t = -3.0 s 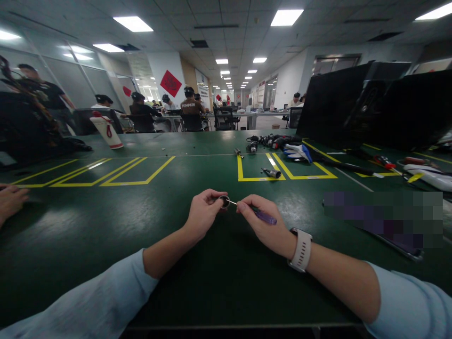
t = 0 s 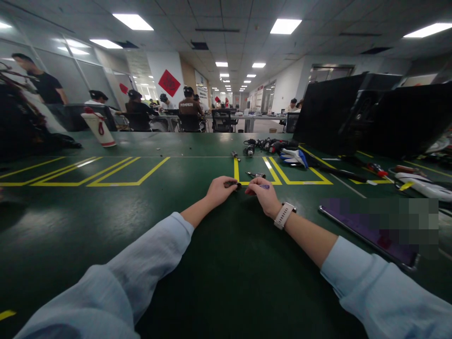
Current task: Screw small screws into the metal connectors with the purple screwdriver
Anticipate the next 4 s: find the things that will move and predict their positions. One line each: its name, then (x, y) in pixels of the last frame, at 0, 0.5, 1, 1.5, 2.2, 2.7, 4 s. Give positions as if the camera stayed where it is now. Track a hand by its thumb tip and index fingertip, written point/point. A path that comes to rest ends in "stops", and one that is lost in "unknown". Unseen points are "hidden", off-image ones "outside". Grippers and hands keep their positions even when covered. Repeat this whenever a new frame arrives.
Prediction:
purple screwdriver: (258, 186) (268, 206) (269, 214) (269, 214) (262, 218) (253, 233) (232, 196)
round metal connector shell: (231, 184) (234, 206) (231, 214) (230, 215) (228, 211) (225, 216) (213, 187)
left hand: (237, 187)/(238, 182) (232, 208)/(233, 199) (230, 216)/(230, 207) (229, 216)/(229, 207) (227, 211)/(228, 205) (227, 217)/(228, 208) (215, 187)/(215, 183)
right hand: (248, 185)/(249, 188) (255, 202)/(255, 208) (252, 212)/(253, 218) (251, 213)/(251, 218) (246, 214)/(243, 218) (241, 229)/(237, 232) (224, 194)/(221, 196)

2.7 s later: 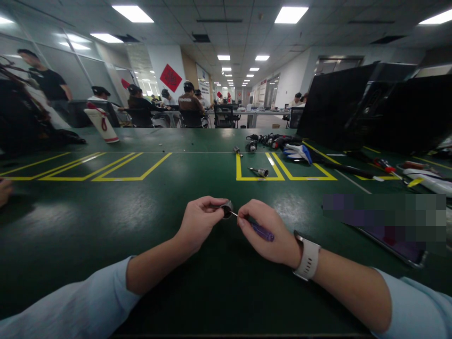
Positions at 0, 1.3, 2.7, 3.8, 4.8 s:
purple screwdriver: (255, 227) (234, 191) (240, 184) (242, 186) (244, 186)
round metal connector shell: (227, 210) (215, 182) (217, 181) (217, 187) (219, 189)
left hand: (229, 211)/(230, 203) (216, 181)/(216, 177) (225, 188)/(224, 176) (226, 192)/(221, 191) (229, 194)/(222, 194)
right hand: (242, 223)/(238, 226) (225, 189)/(223, 191) (229, 181)/(227, 185) (229, 185)/(229, 189) (230, 186)/(230, 191)

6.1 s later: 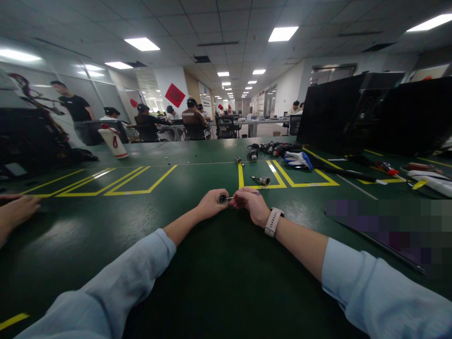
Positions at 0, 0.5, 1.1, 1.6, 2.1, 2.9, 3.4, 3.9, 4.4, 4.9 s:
purple screwdriver: (247, 193) (246, 194) (248, 194) (245, 194) (246, 192) (246, 193) (240, 199) (236, 200) (242, 197) (240, 198)
round metal connector shell: (222, 199) (222, 199) (223, 198) (221, 198) (220, 197) (220, 197) (217, 194) (215, 192) (217, 194) (218, 195)
left hand: (233, 203)/(227, 203) (233, 204)/(226, 204) (231, 203)/(227, 202) (230, 203)/(226, 202) (232, 202)/(226, 201) (233, 202)/(226, 202) (227, 199)/(223, 199) (224, 197)/(221, 196) (229, 198)/(223, 197) (229, 199)/(224, 198)
right hand: (236, 193)/(236, 197) (237, 193)/(236, 197) (235, 194)/(235, 198) (234, 193)/(233, 198) (234, 193)/(234, 196) (235, 192)/(235, 196) (227, 198)/(227, 201) (226, 200)/(224, 202) (228, 195)/(228, 198) (228, 195)/(228, 198)

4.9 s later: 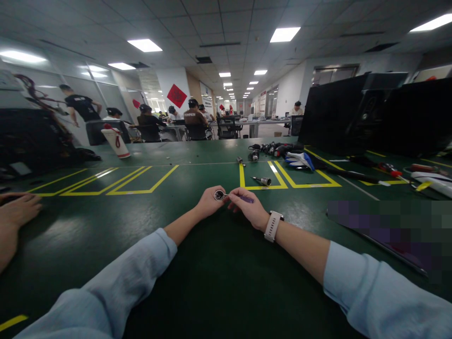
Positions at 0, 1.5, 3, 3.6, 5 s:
purple screwdriver: (242, 198) (253, 204) (267, 228) (268, 227) (268, 219)
round metal connector shell: (219, 195) (235, 222) (234, 230) (230, 220) (250, 259)
left hand: (230, 199)/(225, 198) (244, 227)/(240, 228) (234, 231)/(240, 233) (245, 260)/(250, 251) (253, 268)/(260, 264)
right hand: (230, 195)/(229, 199) (251, 189)/(261, 200) (251, 224)/(265, 239) (249, 225)/(266, 241) (252, 219)/(267, 232)

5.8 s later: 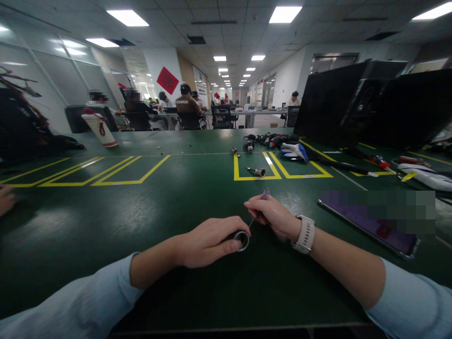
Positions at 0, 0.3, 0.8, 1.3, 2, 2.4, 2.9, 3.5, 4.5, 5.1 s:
purple screwdriver: (260, 205) (265, 199) (263, 204) (263, 205) (267, 200) (266, 204) (265, 202) (264, 218) (257, 227) (256, 225)
round metal connector shell: (241, 240) (242, 237) (215, 192) (215, 191) (216, 192) (213, 194) (214, 207) (222, 210) stops
left hand: (243, 245)/(250, 242) (244, 240)/(251, 238) (217, 191)/(223, 191) (216, 190)/(221, 190) (216, 191)/(222, 190) (217, 195)/(221, 188) (217, 207)/(225, 199) (225, 212)/(230, 198) (228, 213)/(234, 201) (229, 212)/(234, 200)
right hand: (244, 204)/(256, 214) (250, 194)/(259, 206) (247, 202)/(259, 215) (246, 206)/(260, 218) (250, 199)/(261, 212) (248, 205)/(260, 218) (248, 202)/(258, 215) (241, 212)/(245, 228) (236, 223)/(241, 235) (235, 222)/(239, 234)

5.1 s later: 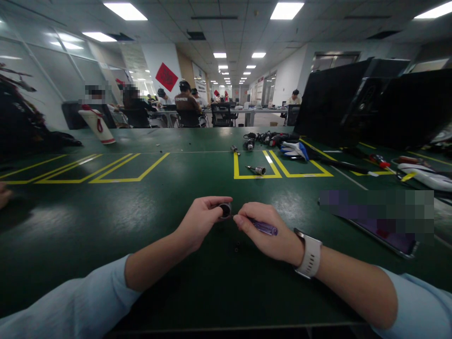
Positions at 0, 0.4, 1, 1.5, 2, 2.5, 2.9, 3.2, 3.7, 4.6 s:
purple screwdriver: (257, 224) (256, 224) (260, 218) (257, 213) (263, 223) (261, 234) (257, 238) (267, 215) (257, 223) (258, 226)
right hand: (236, 221)/(240, 233) (236, 220)/(239, 233) (239, 219)/(252, 235) (245, 204)/(254, 218) (244, 213)/(248, 229) (241, 224)/(245, 237) (238, 228)/(242, 238) (242, 215)/(256, 236) (234, 225)/(249, 241) (239, 219)/(243, 231)

